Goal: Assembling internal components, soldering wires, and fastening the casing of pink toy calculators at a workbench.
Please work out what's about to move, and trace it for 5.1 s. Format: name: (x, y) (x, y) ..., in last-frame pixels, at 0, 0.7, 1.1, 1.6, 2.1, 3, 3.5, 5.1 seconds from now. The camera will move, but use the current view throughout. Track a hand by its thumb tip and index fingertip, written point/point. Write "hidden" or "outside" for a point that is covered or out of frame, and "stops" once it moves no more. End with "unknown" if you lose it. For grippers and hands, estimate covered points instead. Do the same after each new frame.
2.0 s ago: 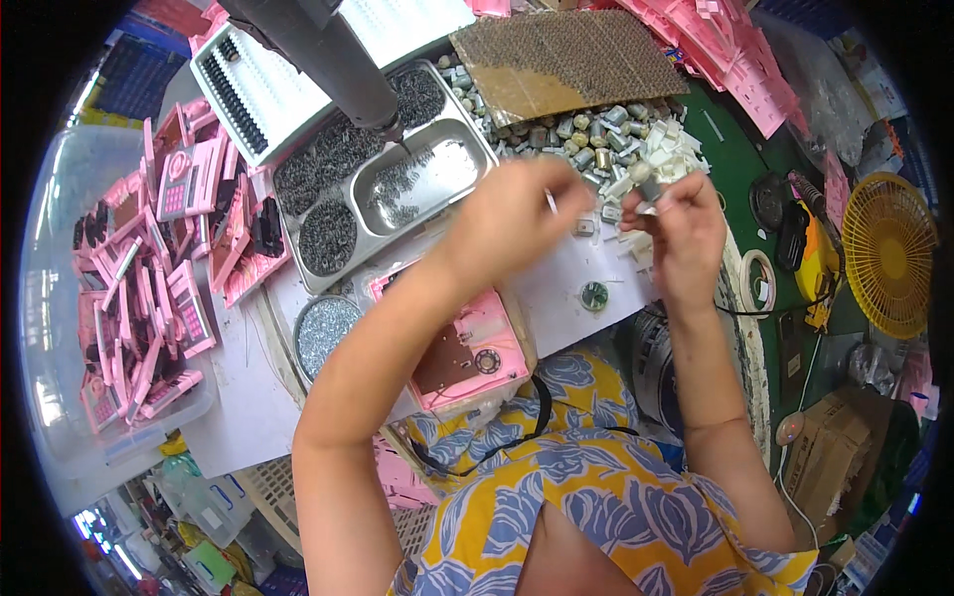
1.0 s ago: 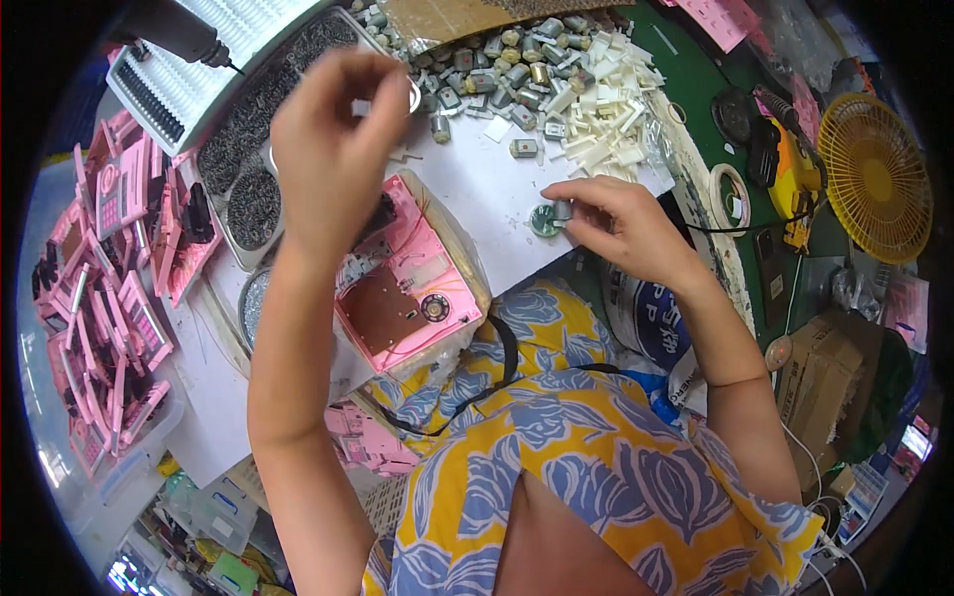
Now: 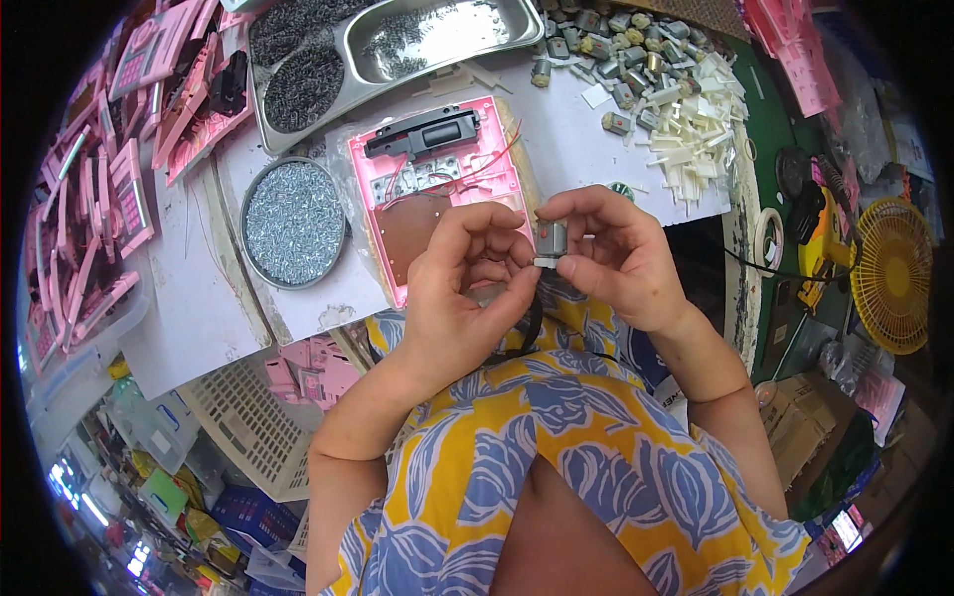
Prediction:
small silver motor: (550, 240) (544, 274) (525, 275) (585, 200) (516, 174) hidden hidden (483, 160)
left hand: (528, 275)/(512, 218) (517, 279)/(510, 262) (507, 287)/(505, 271) (485, 178)/(480, 160) (420, 206)/(409, 199) (423, 183)/(409, 172) (449, 239)/(449, 225) (466, 186)/(456, 176)
right hand: (557, 268)/(540, 206) (552, 286)/(540, 251) (546, 293)/(533, 274) (586, 217)/(583, 190) (525, 195)/(520, 154) (462, 184)/(456, 172) (467, 182)/(467, 171) (855, 264)/(849, 250)

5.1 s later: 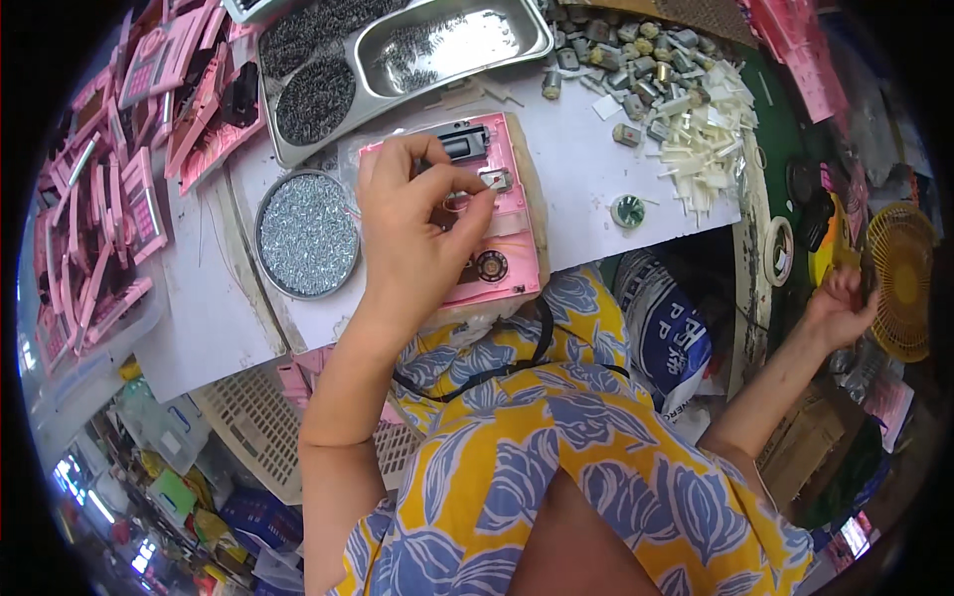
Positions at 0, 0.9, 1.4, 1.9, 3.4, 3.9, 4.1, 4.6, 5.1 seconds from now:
black soldering iron: hidden (639, 245) (625, 259) (630, 259) (618, 238) (637, 244) (620, 240) (631, 248) (659, 218)
left hand: (483, 199)/(473, 188) (490, 201)/(481, 185) (492, 199)/(483, 186) (495, 198)/(482, 184) (500, 190)/(489, 175) (500, 185)/(487, 173) (501, 185)/(488, 174) (504, 185)/(489, 175) (398, 222)/(386, 211)
right hand: (865, 277)/(859, 262) (611, 243)/(622, 216) (598, 263)/(615, 240) (605, 262)/(620, 238) (591, 244)/(605, 216) (611, 249)/(628, 224) (595, 245)/(608, 220) (608, 248)/(623, 226) (632, 219)/(650, 190)

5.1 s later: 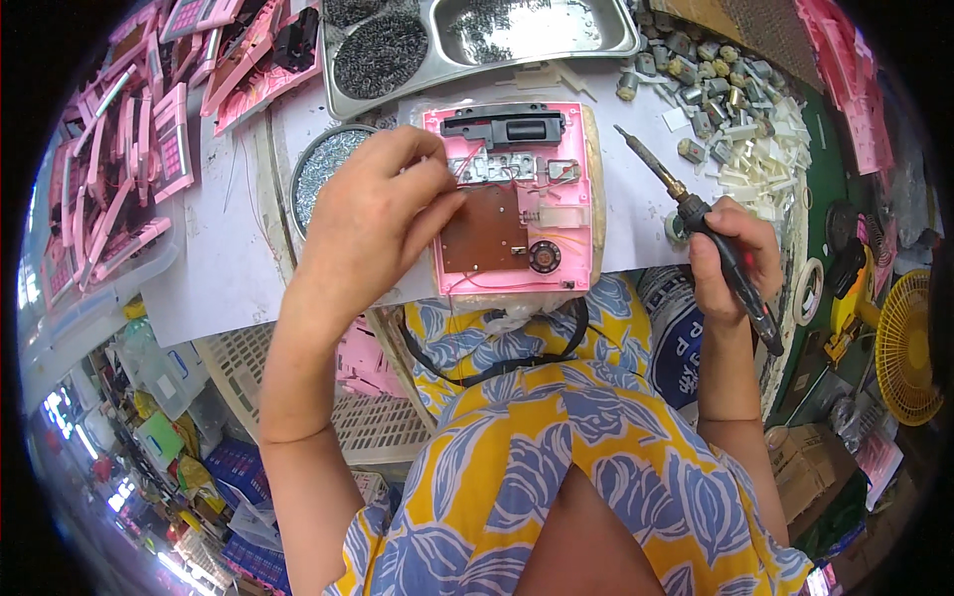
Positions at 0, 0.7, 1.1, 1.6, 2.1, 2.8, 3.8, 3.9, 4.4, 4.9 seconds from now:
black soldering iron: (713, 238) (566, 126) (656, 177) (650, 231) (639, 225) (644, 227) (640, 234) (642, 234) (624, 233) (623, 230)
left hand: (452, 198)/(441, 184) (509, 181)/(507, 172) (505, 167)/(498, 162) (493, 163)/(483, 160) (495, 161)/(484, 160) (499, 163)/(487, 164) (495, 161)/(484, 159) stops
right hand: (686, 234)/(708, 210) (524, 164)/(522, 82) (607, 191)/(626, 144) (612, 230)/(626, 196) (604, 225)/(616, 192) (610, 227)/(621, 195) (604, 228)/(614, 200) (608, 229)/(618, 202) (590, 226)/(596, 203) (592, 223)/(597, 200)

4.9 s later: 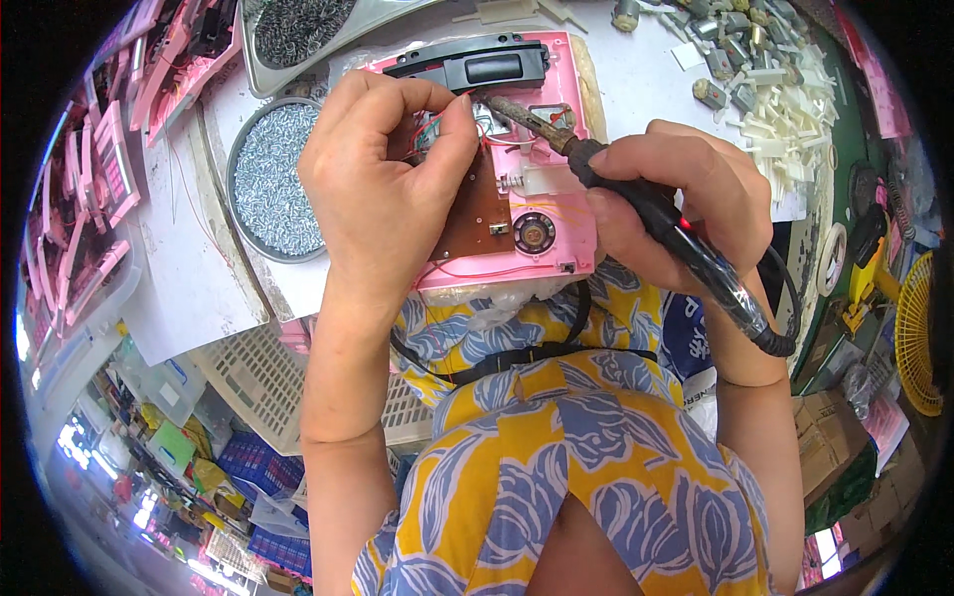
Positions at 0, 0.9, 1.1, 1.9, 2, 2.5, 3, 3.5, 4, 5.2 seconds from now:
black soldering iron: (641, 200) (642, 198) (642, 196) (676, 214) (678, 214) (697, 213) (773, 235) (747, 202) (586, 170) (697, 289)
left hand: (456, 110)/(443, 109) (454, 109)/(441, 109) (456, 110)/(443, 110) (451, 109)/(438, 109) (457, 114)/(440, 113) (455, 121)/(443, 110) (544, 242)/(552, 223) (522, 210)/(523, 205) (520, 203)/(517, 196) (527, 222)/(520, 207)
right hand: (596, 190)/(604, 160) (597, 190)/(605, 160) (599, 187)/(607, 161) (635, 203)/(662, 167) (636, 203)/(663, 167) (658, 201)/(688, 168) (732, 226)/(771, 194) (690, 202)/(725, 149) (564, 215)/(547, 161) (660, 287)/(658, 258)

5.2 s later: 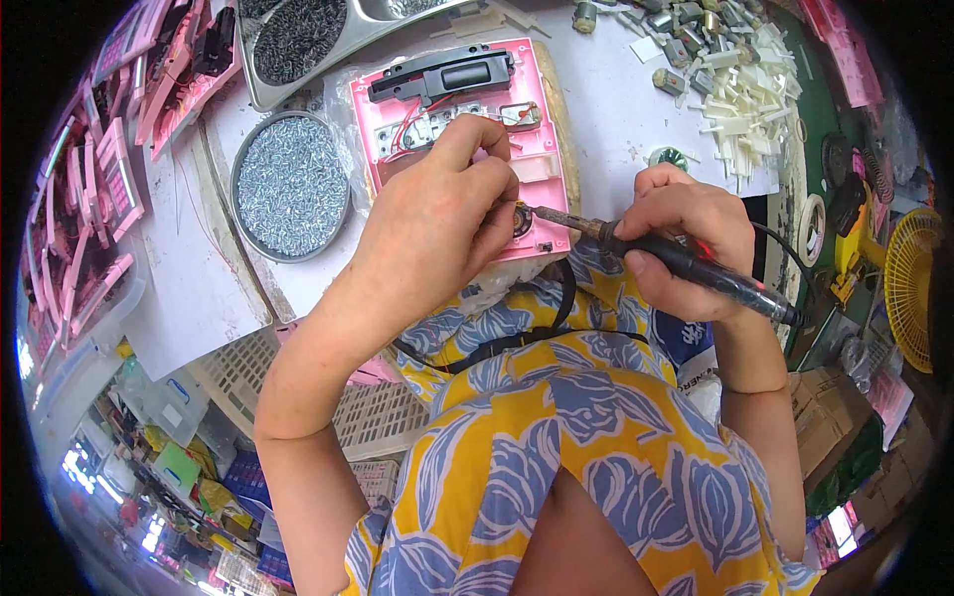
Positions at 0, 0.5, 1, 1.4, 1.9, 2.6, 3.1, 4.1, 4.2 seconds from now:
black soldering iron: (666, 255) (696, 250) (678, 257) (671, 256) (673, 260) (687, 259) (679, 257) (903, 303) (905, 313)
right hand: (632, 257)/(626, 229) (668, 259)/(666, 221) (650, 265)/(645, 235) (645, 267)/(641, 238) (636, 272)/(633, 235) (650, 258)/(646, 226) (630, 254)/(624, 223) (902, 272)/(902, 277) (908, 279)/(906, 285)

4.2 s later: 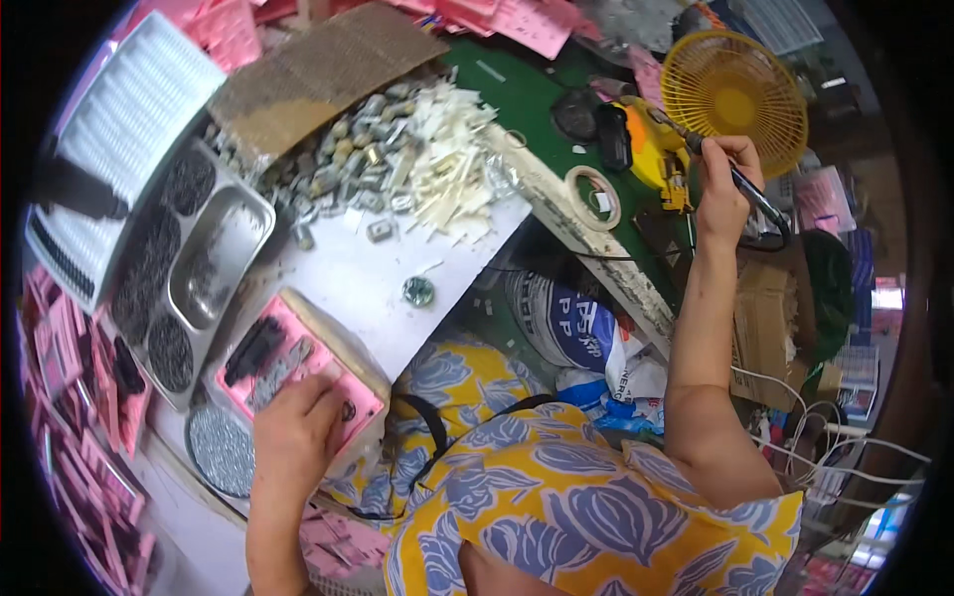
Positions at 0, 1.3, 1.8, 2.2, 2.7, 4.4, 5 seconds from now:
small silver motor: (299, 350) (299, 350) (302, 349) (300, 350) (297, 353) (282, 370) hidden
pink plastic back cover: hidden hidden hidden hidden hidden outside (264, 381)
left hand: (337, 409)/(336, 396) (308, 393)/(299, 368) (280, 382)/(274, 365) (290, 373)/(287, 354) (312, 401)/(299, 354) (304, 421)/(243, 383) (272, 438)/(212, 399)
right hand: (696, 138)/(701, 144) (367, 415)/(347, 386) (311, 339)/(321, 319) (317, 332)/(327, 322) (318, 328)/(331, 319) outside (336, 383)/(303, 304)

